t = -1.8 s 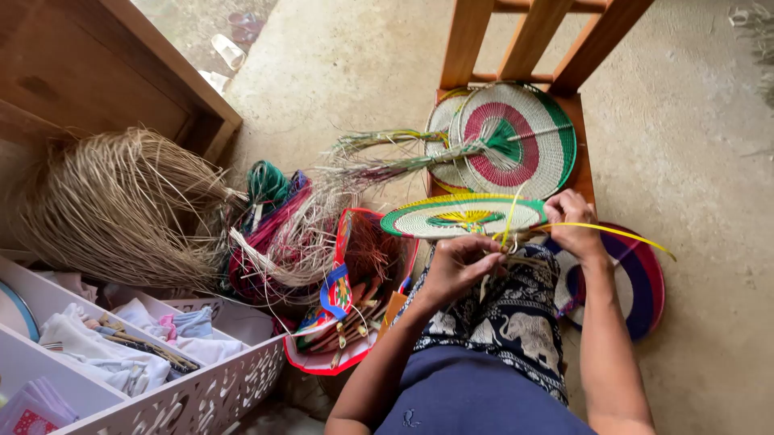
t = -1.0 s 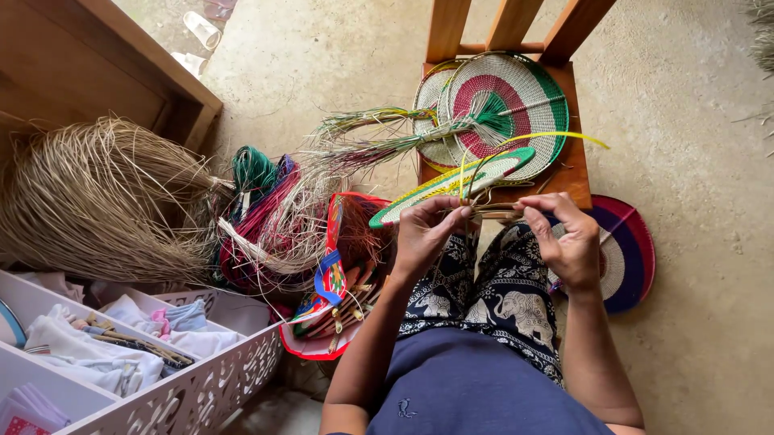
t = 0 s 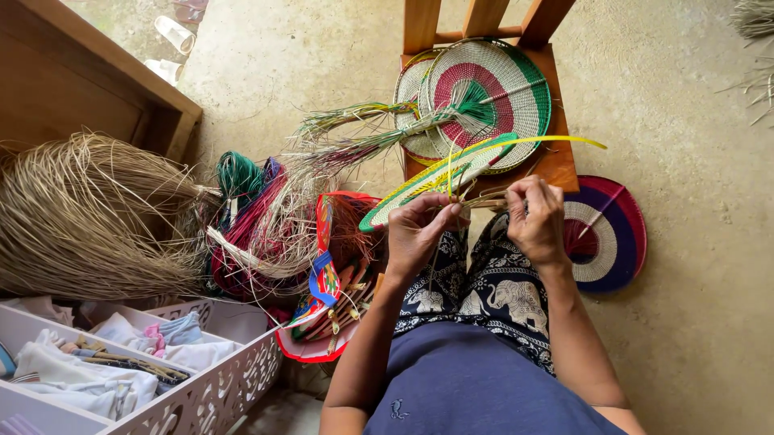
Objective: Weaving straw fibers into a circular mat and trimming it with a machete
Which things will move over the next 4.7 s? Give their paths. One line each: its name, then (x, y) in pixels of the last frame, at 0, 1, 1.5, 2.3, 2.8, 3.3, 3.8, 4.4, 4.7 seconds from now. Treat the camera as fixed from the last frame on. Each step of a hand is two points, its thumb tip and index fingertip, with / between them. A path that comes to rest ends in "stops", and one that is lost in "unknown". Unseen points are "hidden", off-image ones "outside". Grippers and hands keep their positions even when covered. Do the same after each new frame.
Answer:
left hand: (465, 210)/(460, 204) (451, 199)/(446, 194) (453, 199)/(448, 195) (472, 203)/(467, 197) (442, 186)/(438, 183) (442, 191)/(435, 185) (430, 185)/(423, 179) (445, 180)/(439, 175) (450, 191)/(443, 187)
right hand: (510, 186)/(511, 192) (455, 206)/(456, 199) (451, 213)/(455, 203) (513, 182)/(509, 188) (471, 264)/(481, 269) (471, 259)/(477, 260) (471, 259)/(476, 260) (497, 225)/(493, 225) (472, 204)/(473, 186)

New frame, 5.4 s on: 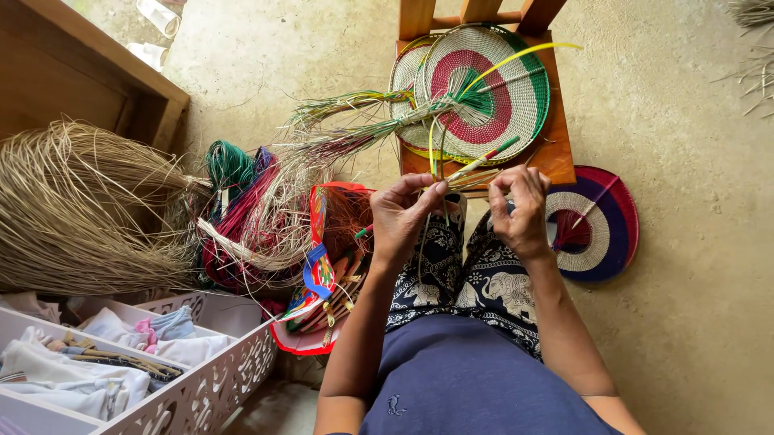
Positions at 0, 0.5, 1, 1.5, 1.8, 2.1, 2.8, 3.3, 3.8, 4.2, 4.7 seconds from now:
left hand: (443, 189)/(436, 182) (430, 179)/(425, 173) (405, 165)/(401, 163) (425, 181)/(421, 176) (427, 181)/(421, 177) (430, 185)/(425, 180) (437, 189)/(434, 182) (441, 193)/(439, 186) (442, 195)/(439, 190) (431, 182)/(427, 176) (431, 179)/(427, 174)
right hand: (494, 183)/(493, 185) (553, 197)/(550, 201) (540, 257)/(541, 258) (438, 193)/(439, 170) (443, 191)/(439, 187) (430, 198)/(433, 194) (451, 195)/(448, 189) (456, 189)/(457, 206) (451, 188)/(451, 190) (455, 188)/(455, 184) (511, 182)/(509, 183)

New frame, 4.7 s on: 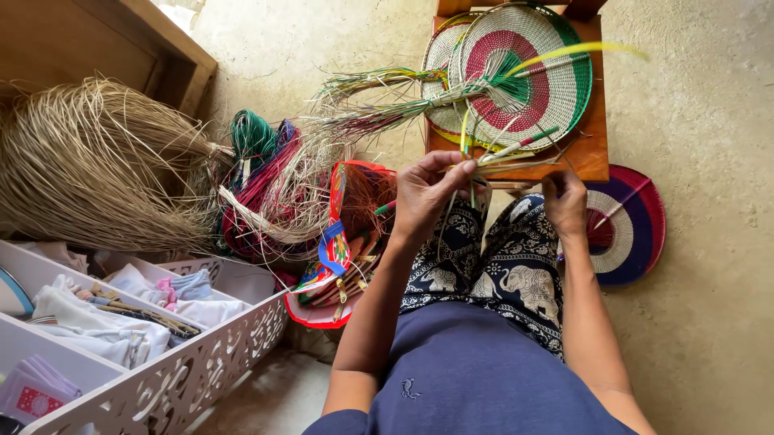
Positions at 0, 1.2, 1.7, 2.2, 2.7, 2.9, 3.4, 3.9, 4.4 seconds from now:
right hand: (546, 176)/(544, 177) (490, 179)/(502, 172) (480, 181)/(480, 171) (482, 177)/(480, 173) (475, 175)/(482, 169) (476, 178)/(477, 170) (483, 173)/(478, 168) (534, 170)/(529, 172) (543, 188)/(538, 193)

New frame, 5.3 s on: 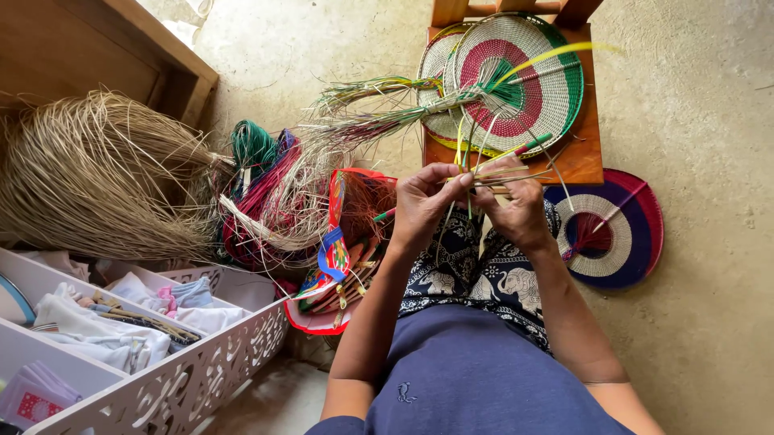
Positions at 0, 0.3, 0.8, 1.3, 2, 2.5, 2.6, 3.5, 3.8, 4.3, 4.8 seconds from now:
left hand: (470, 180)/(463, 173) (472, 181)/(466, 176) (474, 180)/(468, 175) (471, 176)/(465, 172) (484, 181)/(479, 176) (462, 166)/(456, 162) (473, 173)/(466, 167) (522, 207)/(508, 162) (521, 217)/(505, 165) (502, 218)/(502, 215) (500, 214)/(502, 206)
right hand: (469, 183)/(473, 179) (477, 191)/(476, 182) (482, 188)/(478, 184) (490, 176)/(488, 174) (525, 182)/(522, 183) (512, 221)/(509, 226) (509, 214)/(506, 221) (521, 200)/(518, 185) (523, 200)/(519, 189) (526, 204)/(525, 195) (523, 201)/(522, 197)

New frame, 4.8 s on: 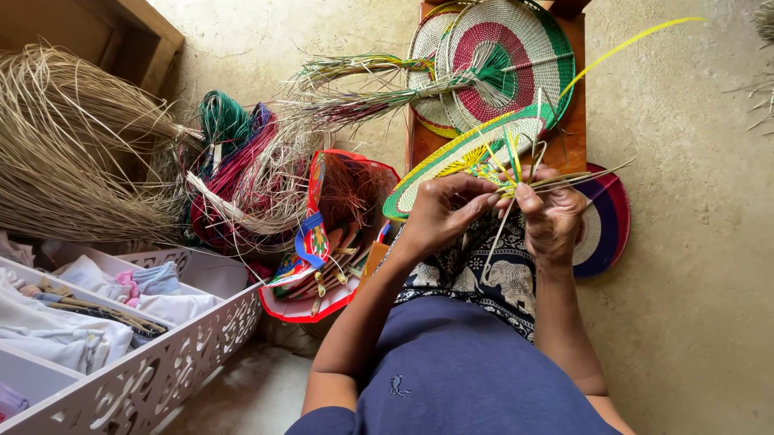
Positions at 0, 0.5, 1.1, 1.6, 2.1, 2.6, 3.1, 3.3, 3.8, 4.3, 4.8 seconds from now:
green and yellow woven straw mat with loose strands: (472, 164) (481, 150) (463, 160) (462, 162) (472, 153) (478, 150) (462, 164) (462, 163) (479, 151) (472, 156) (474, 156)
left hand: (495, 201)/(498, 192) (491, 166)/(493, 164) (431, 192)/(430, 187) (375, 191)/(377, 188) (467, 161)/(470, 150) (475, 157)/(481, 152) (375, 177)/(376, 177) (375, 178)/(372, 174) (479, 166)/(481, 164) (396, 176)/(401, 175) (324, 184)/(328, 186)
right hand: (518, 189)/(516, 185) (507, 151)/(507, 149) (487, 160)/(490, 159) (505, 146)/(514, 145) (495, 149)/(501, 148) (496, 150)/(501, 148) (491, 149)/(496, 150) (503, 142)/(506, 144) (490, 149)/(494, 149) (504, 140)/(506, 143) (520, 134)/(519, 138)

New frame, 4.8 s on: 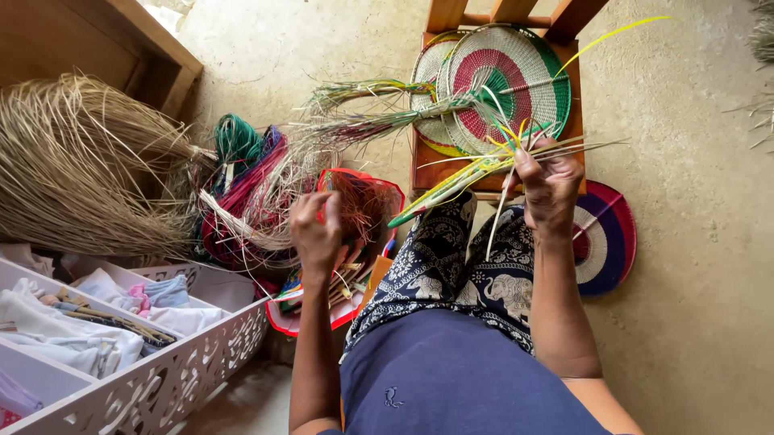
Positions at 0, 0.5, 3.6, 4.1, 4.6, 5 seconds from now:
green and yellow woven straw mat with loose strands: (474, 172) (476, 167) (456, 167) (464, 165) (481, 172) (487, 166)
left hand: (333, 200)/(336, 202) (471, 185)/(473, 185) unknown
right hand: (517, 150)/(517, 154) (487, 167)/(491, 167) (498, 142)/(497, 144) (510, 136)/(509, 138) (503, 167)/(501, 168) (497, 178)/(496, 176)

